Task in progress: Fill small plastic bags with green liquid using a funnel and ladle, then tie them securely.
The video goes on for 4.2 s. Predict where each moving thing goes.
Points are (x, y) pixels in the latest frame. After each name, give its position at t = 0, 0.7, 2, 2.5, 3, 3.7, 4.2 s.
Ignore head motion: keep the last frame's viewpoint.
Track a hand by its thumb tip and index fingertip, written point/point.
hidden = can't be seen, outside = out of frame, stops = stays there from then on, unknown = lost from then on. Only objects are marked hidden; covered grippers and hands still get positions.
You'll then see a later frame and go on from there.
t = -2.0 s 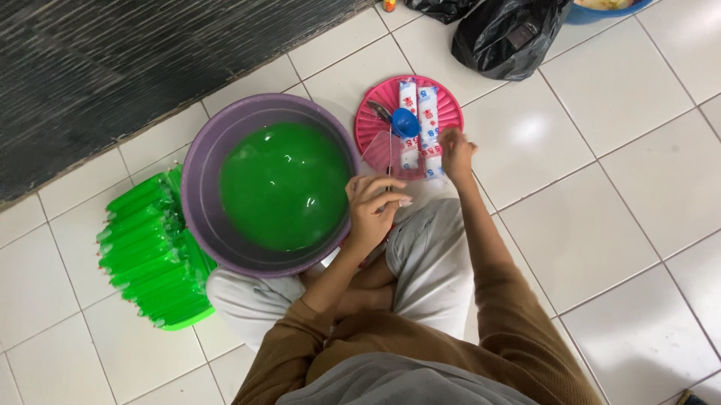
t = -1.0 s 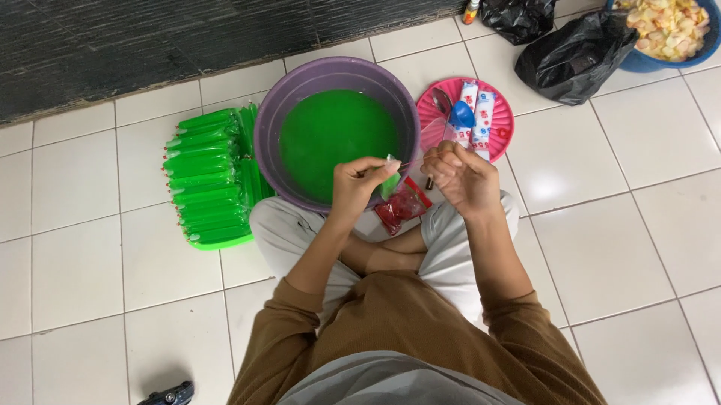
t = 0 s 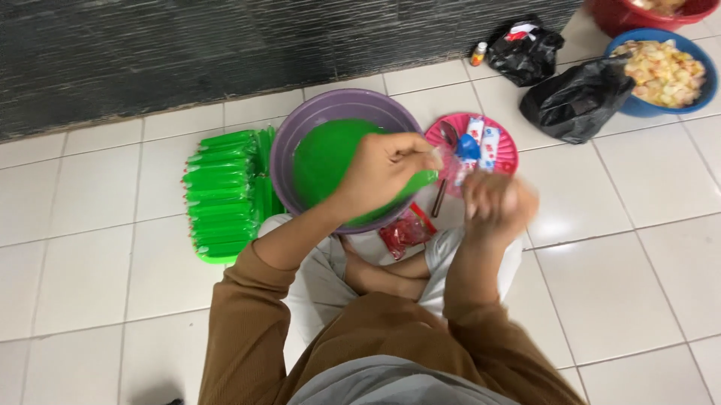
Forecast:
small plastic tube bag: (422, 177) (400, 176) (363, 176) (377, 163) (382, 163) (382, 186) (369, 180)
red rubber band: hidden hidden (378, 172) (381, 165) (390, 161) (385, 165) (371, 174)
left hand: (441, 160)/(440, 162) (409, 162)/(407, 161) (358, 163)/(358, 165) (380, 160)/(379, 162) (368, 152)/(373, 144) (393, 169)/(391, 165) (372, 163)/(375, 167)
right hand: (518, 192)/(495, 212) (422, 200)/(410, 206) (400, 178)/(390, 164) (382, 169)/(380, 171) (388, 163)/(391, 158) (393, 169)/(388, 163) (382, 182)/(377, 171)

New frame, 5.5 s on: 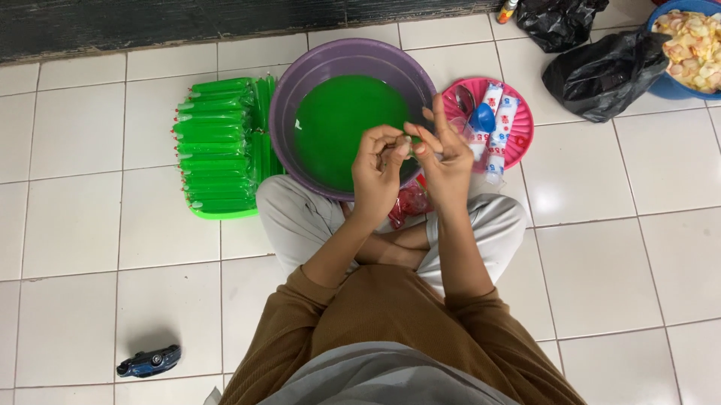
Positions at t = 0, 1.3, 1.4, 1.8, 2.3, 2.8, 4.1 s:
small plastic tube bag: (407, 154) (331, 156) (303, 154) (238, 106) (236, 93) (243, 96) hidden
red rubber band: (407, 139) (332, 128) (300, 126) (236, 87) hidden hidden hidden
left hand: (403, 144)/(400, 133) (342, 187)/(335, 173) (311, 181)/(308, 169) (239, 138)/(240, 132) (235, 127)/(227, 121) (259, 145)/(242, 131) (472, 176)/(471, 172)
right hand: (413, 140)/(436, 100) (328, 117)/(324, 118) (300, 113)/(291, 109) (238, 127)/(245, 113) (249, 123)/(246, 103) (241, 122)/(235, 114) (491, 181)/(488, 166)

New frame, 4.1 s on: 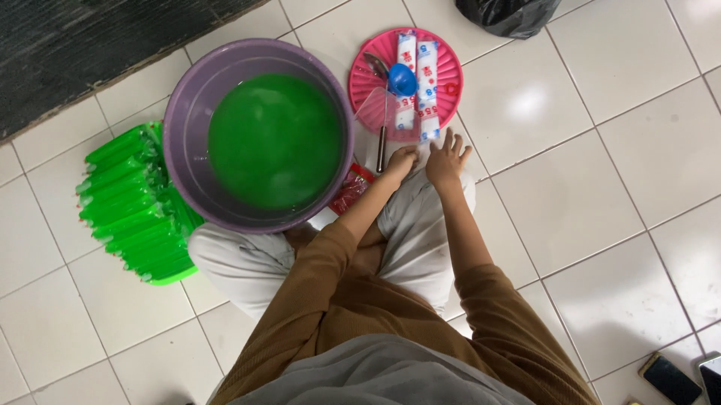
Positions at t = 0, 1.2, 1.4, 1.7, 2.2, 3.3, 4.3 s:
small plastic tube bag: hidden (428, 151) (426, 162) (415, 187) (378, 196) (372, 153) (319, 229)
blue plastic funnel: (401, 80) (401, 80) (401, 80) (401, 80) (401, 80) (411, 75) (335, 190)
left hand: (419, 153)/(418, 146) (433, 144)/(424, 147) (430, 147)/(423, 148) (427, 159)/(421, 157) (388, 164)/(391, 165) (384, 145)/(381, 135) (326, 217)/(324, 204)
right hand: (437, 158)/(431, 140) (429, 154)/(431, 157) (427, 172)/(428, 176) (411, 211)/(410, 212) (364, 244)/(366, 245) (419, 90)/(421, 92) (358, 207)/(361, 209)

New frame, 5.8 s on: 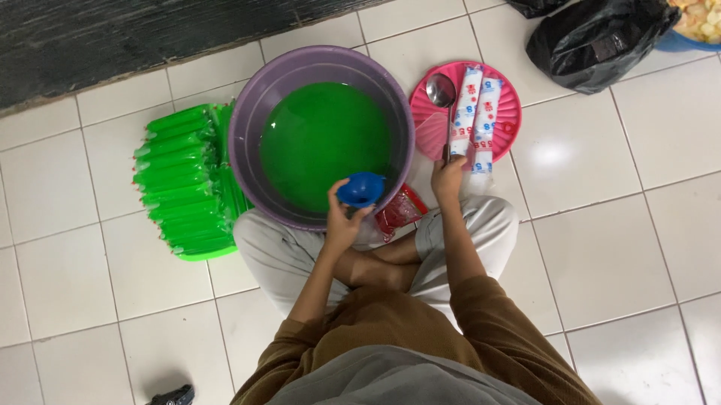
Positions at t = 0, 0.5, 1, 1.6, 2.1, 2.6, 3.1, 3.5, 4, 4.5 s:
small plastic tube bag: (367, 225) (333, 242) (321, 265) (321, 271) (326, 259) (327, 256) (330, 255) (318, 253) (280, 239) (321, 195)
blue plastic funnel: (360, 190) (328, 207) (310, 234) (310, 240) (313, 219) (312, 216) (313, 215) (302, 214) (259, 184) (320, 169)
metal ladle with brown handle: (449, 124) (373, 113) (355, 126) (326, 190) (348, 153) (351, 110) (343, 153) (342, 203) (353, 175) (358, 156)
left hand: (370, 207)/(344, 179) (335, 222)/(310, 199) (318, 254)/(293, 224) (318, 257)/(295, 235) (319, 235)/(298, 211) (321, 234)/(298, 209) (323, 234)/(299, 208) (313, 230)/(281, 206) (265, 205)/(226, 182) (323, 185)/(299, 154)
right hand: (442, 160)/(455, 157) (384, 159)/(392, 142) (367, 152)/(371, 139) (355, 208)/(350, 193) (375, 171)/(373, 159) (371, 138)/(372, 123) (364, 179)/(361, 163) (355, 208)/(355, 201) (383, 174)/(383, 173) (397, 152)/(397, 149)

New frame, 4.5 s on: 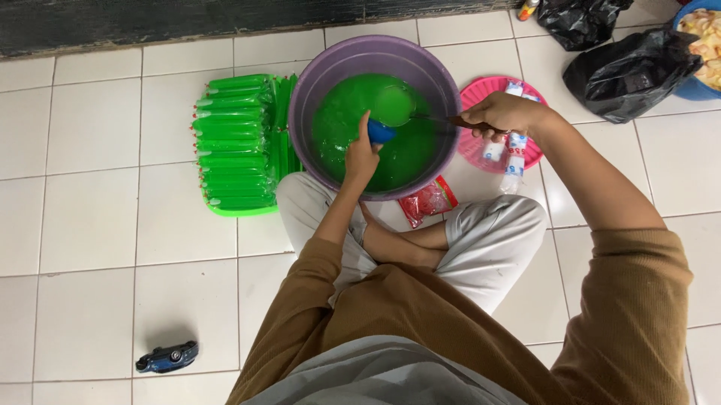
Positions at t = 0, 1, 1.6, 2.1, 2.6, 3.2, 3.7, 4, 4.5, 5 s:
small plastic tube bag: (377, 154) (374, 112) (368, 121) (380, 118) (415, 119) (505, 118) (497, 118) (501, 120) (507, 108) (506, 114)
blue plastic funnel: (380, 132) (370, 73) (360, 72) (361, 73) (400, 79) (473, 87) (497, 93) (529, 83) (514, 104) (491, 111)
metal ladle with brown handle: (426, 117) (419, 83) (450, 83) (423, 134) (468, 124) (496, 126) (480, 128) stops
left hand: (381, 145)/(368, 111) (371, 93)/(344, 61) (375, 92)/(343, 59) (381, 92)/(350, 59) (420, 97)/(394, 58) (512, 104)/(488, 41) (513, 104)/(504, 38) (512, 106)/(499, 47) (517, 102)/(512, 62) (525, 104)/(523, 74)
right hand: (465, 116)/(461, 117) (452, 150)/(458, 120) (464, 141)/(472, 120) (438, 179)/(443, 157) (468, 170)/(475, 161) (486, 159)/(504, 154) (542, 99)/(542, 93) (574, 83)/(578, 84) (521, 107)/(528, 106) (516, 102)/(516, 98)

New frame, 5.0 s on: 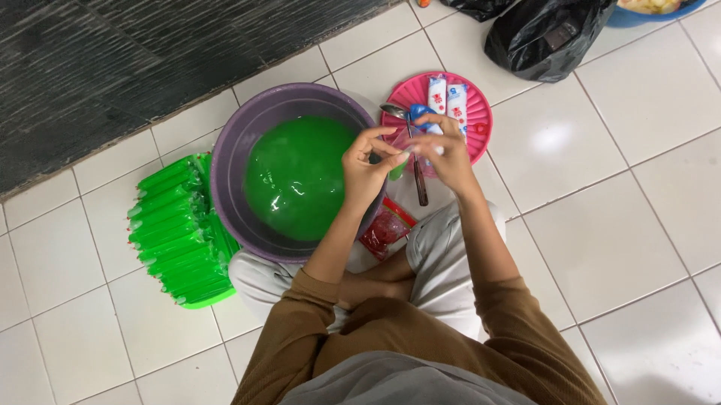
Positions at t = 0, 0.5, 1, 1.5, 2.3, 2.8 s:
small plastic tube bag: (399, 165) (412, 209) (431, 191) (439, 171) (387, 248) (314, 387)
red rubber band: hidden hidden hidden (489, 132) (402, 207) (322, 335)
left hand: (409, 156)/(393, 129) (427, 198)/(423, 151) (446, 178)/(438, 173) (444, 169)/(439, 170) (395, 236)/(388, 234) (327, 363)/(323, 355)
right hand: (410, 144)/(409, 139) (416, 183)/(417, 177) (460, 134)/(455, 120) (486, 132)/(487, 133) (398, 202)/(400, 199) (365, 322)/(371, 327)

